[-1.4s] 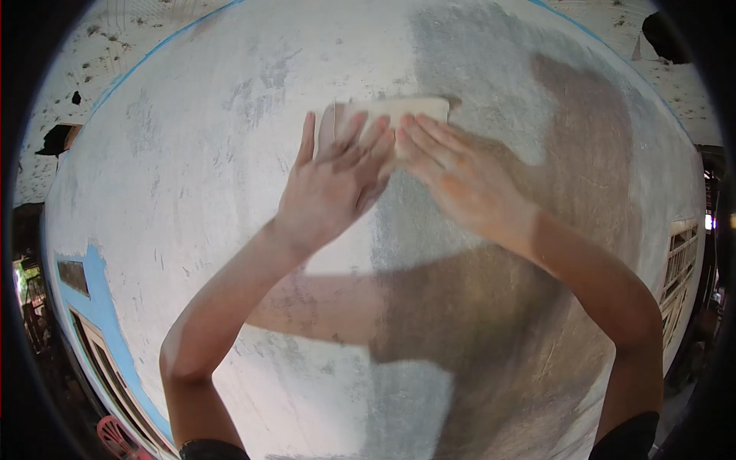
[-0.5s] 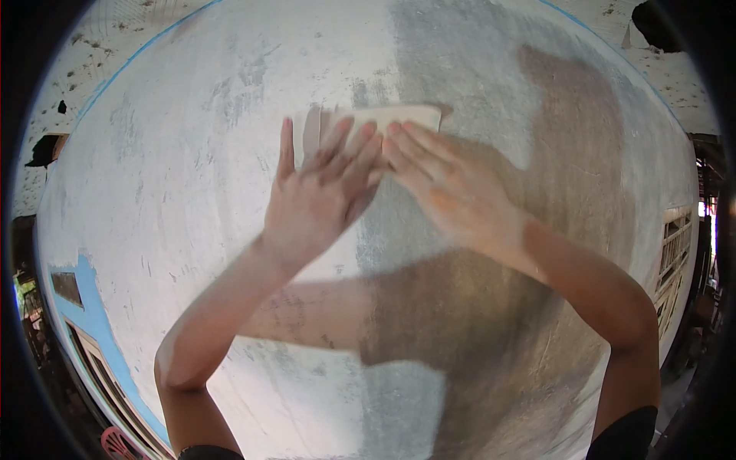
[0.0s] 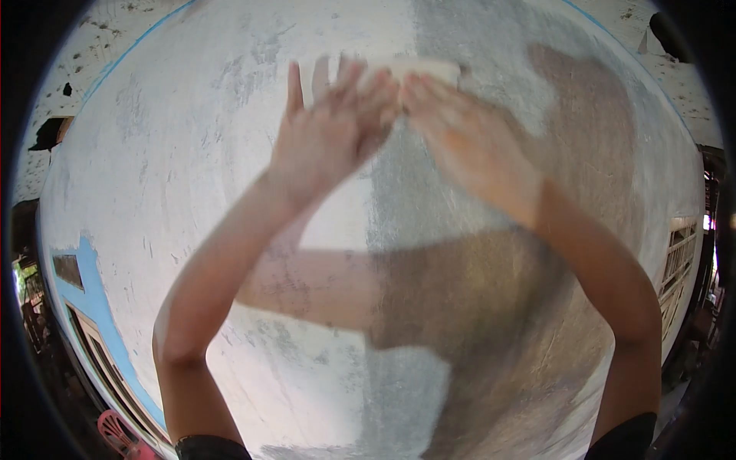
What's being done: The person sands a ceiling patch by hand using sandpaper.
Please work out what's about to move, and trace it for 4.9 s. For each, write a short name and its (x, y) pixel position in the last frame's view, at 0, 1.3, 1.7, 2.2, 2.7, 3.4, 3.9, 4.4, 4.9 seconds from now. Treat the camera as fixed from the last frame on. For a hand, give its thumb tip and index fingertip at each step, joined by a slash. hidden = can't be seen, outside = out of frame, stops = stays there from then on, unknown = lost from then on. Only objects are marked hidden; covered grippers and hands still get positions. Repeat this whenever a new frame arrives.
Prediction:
beige sandpaper sheet: (400, 86) (422, 72) (418, 71) (410, 64) (418, 123) (407, 81) (408, 103) (412, 146) (413, 142)
left hand: (383, 123)/(398, 86) (414, 118)/(421, 74) (410, 111)/(415, 66) (409, 114)/(413, 67) (438, 184)/(416, 108) (456, 122)/(390, 56) (461, 160)/(403, 88) (446, 195)/(410, 124) (454, 204)/(402, 130)
right hand: (432, 117)/(407, 89) (446, 111)/(429, 80) (439, 105)/(423, 75) (423, 114)/(416, 74) (415, 213)/(429, 128) (396, 151)/(413, 82) (411, 159)/(424, 102) (425, 195)/(428, 138) (417, 195)/(427, 134)

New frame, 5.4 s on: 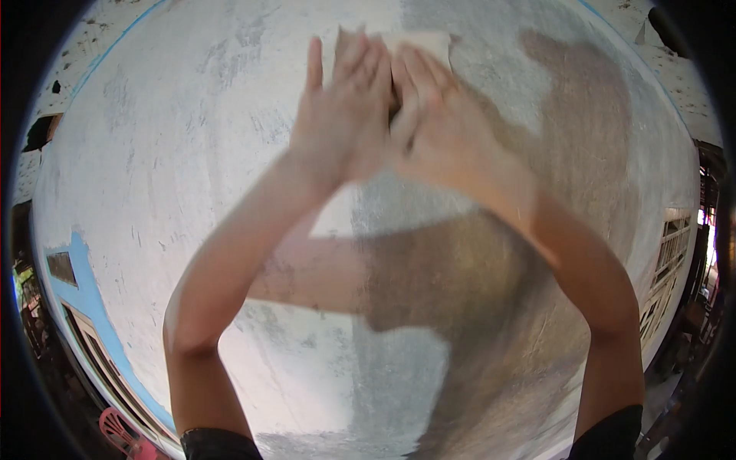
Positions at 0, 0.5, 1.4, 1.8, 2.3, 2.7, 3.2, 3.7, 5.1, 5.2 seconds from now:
beige sandpaper sheet: (392, 67) (377, 43) (377, 60) (375, 44) (372, 86) (373, 74) (371, 75) (370, 44) (367, 3) (370, 2)
left hand: (429, 106)/(383, 49) (412, 75)/(366, 30) (423, 103)/(375, 49) (412, 78)/(368, 30) (403, 127)/(365, 71) (405, 114)/(368, 60) (397, 103)/(368, 41) (378, 90)/(368, 36) (361, 20)/(366, 6) (364, 32)/(363, 18)
right hand: (398, 119)/(397, 64) (361, 98)/(375, 44) (371, 124)/(383, 60) (368, 99)/(374, 42) (364, 151)/(379, 79) (371, 131)/(380, 61) (375, 115)/(380, 46) (369, 72)/(378, 21) (397, 26)/(374, 6) (391, 27)/(375, 7)

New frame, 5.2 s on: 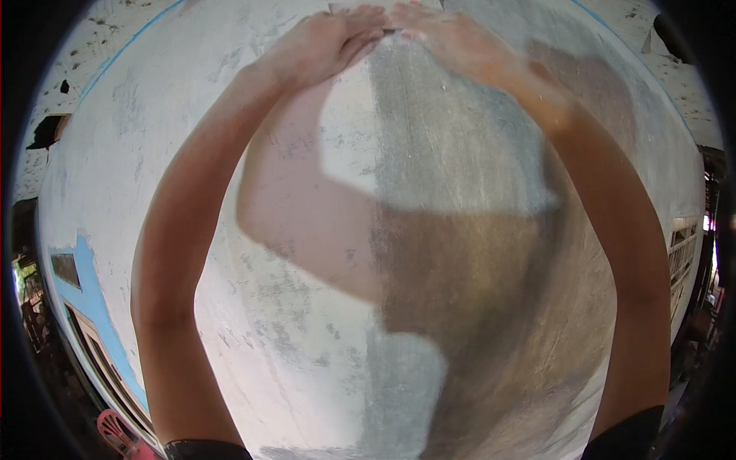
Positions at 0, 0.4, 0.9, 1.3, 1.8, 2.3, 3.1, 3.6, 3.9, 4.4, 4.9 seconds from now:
beige sandpaper sheet: (388, 14) (390, 19) (390, 41) (400, 49) (395, 19) (394, 4) (423, 21) outside (405, 19) (408, 2) (439, 17)
left hand: (383, 45)/(381, 31) (377, 53)/(386, 27) (380, 73)/(388, 42) (386, 84)/(394, 50) unknown
right hand: (410, 41)/(393, 19) (410, 52)/(394, 28) (415, 64)/(392, 41) (428, 75)/(405, 51) (419, 49)/(403, 28) (414, 28)/(400, 13) (447, 51)/(432, 32) (444, 28)/(435, 16) (430, 51)/(413, 31) (428, 35)/(414, 18) (466, 54)/(449, 34)

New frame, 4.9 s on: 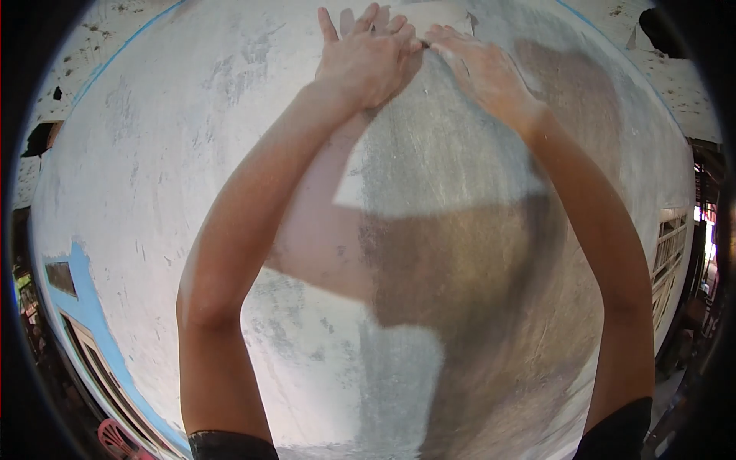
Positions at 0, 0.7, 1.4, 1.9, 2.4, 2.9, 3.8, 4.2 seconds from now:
beige sandpaper sheet: (422, 23) (382, 33) (388, 74) (407, 102) (412, 97) (400, 52) (386, 8) outside
left hand: (419, 51)/(409, 25) (369, 66)/(364, 37) (374, 104)/(371, 66) (387, 146)/(393, 104) (396, 144)/(400, 104) (398, 93)/(392, 56) (371, 32)/(366, 12) (371, 27)/(363, 4)
right hand: (448, 58)/(432, 40) (406, 58)/(389, 42) (417, 100)/(399, 78) (433, 140)/(421, 120) (439, 135)/(424, 116) (428, 89)/(411, 60) (394, 31)/(384, 10) (397, 29)/(384, 8)

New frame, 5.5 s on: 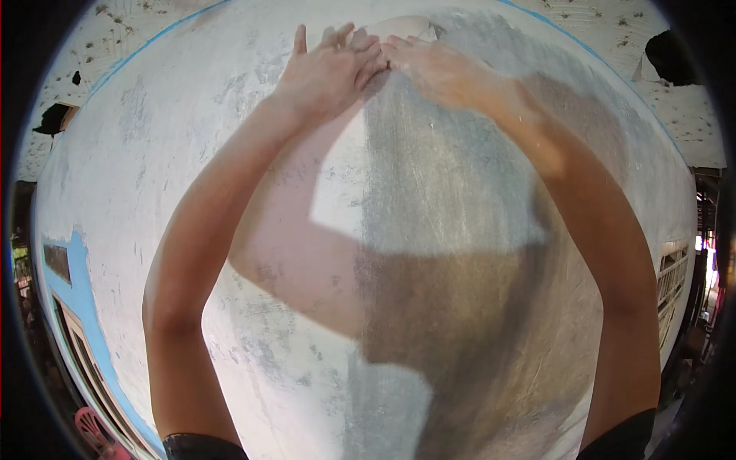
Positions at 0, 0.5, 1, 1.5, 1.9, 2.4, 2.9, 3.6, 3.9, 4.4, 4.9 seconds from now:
beige sandpaper sheet: (388, 34) (388, 21) (399, 21) (409, 22) (412, 27) (410, 51) (410, 60) (409, 53) (396, 55) (407, 113) hidden
left hand: (376, 64)/(373, 41) (386, 41)/(379, 26) (402, 40)/(389, 28) (405, 43)/(396, 29) (410, 54)/(402, 34) (400, 83)/(400, 57) (399, 101)/(402, 66) (409, 99)/(404, 64) (393, 99)/(388, 60) (406, 177)/(404, 130) outside
right hand: (411, 63)/(394, 48) (406, 50)/(395, 36) (416, 45)/(404, 31) (432, 53)/(415, 38) (430, 58)/(418, 45) (431, 82)/(415, 58) (435, 90)/(413, 64) (436, 95)/(414, 67) (428, 96)/(401, 66) (423, 167)/(416, 124) outside

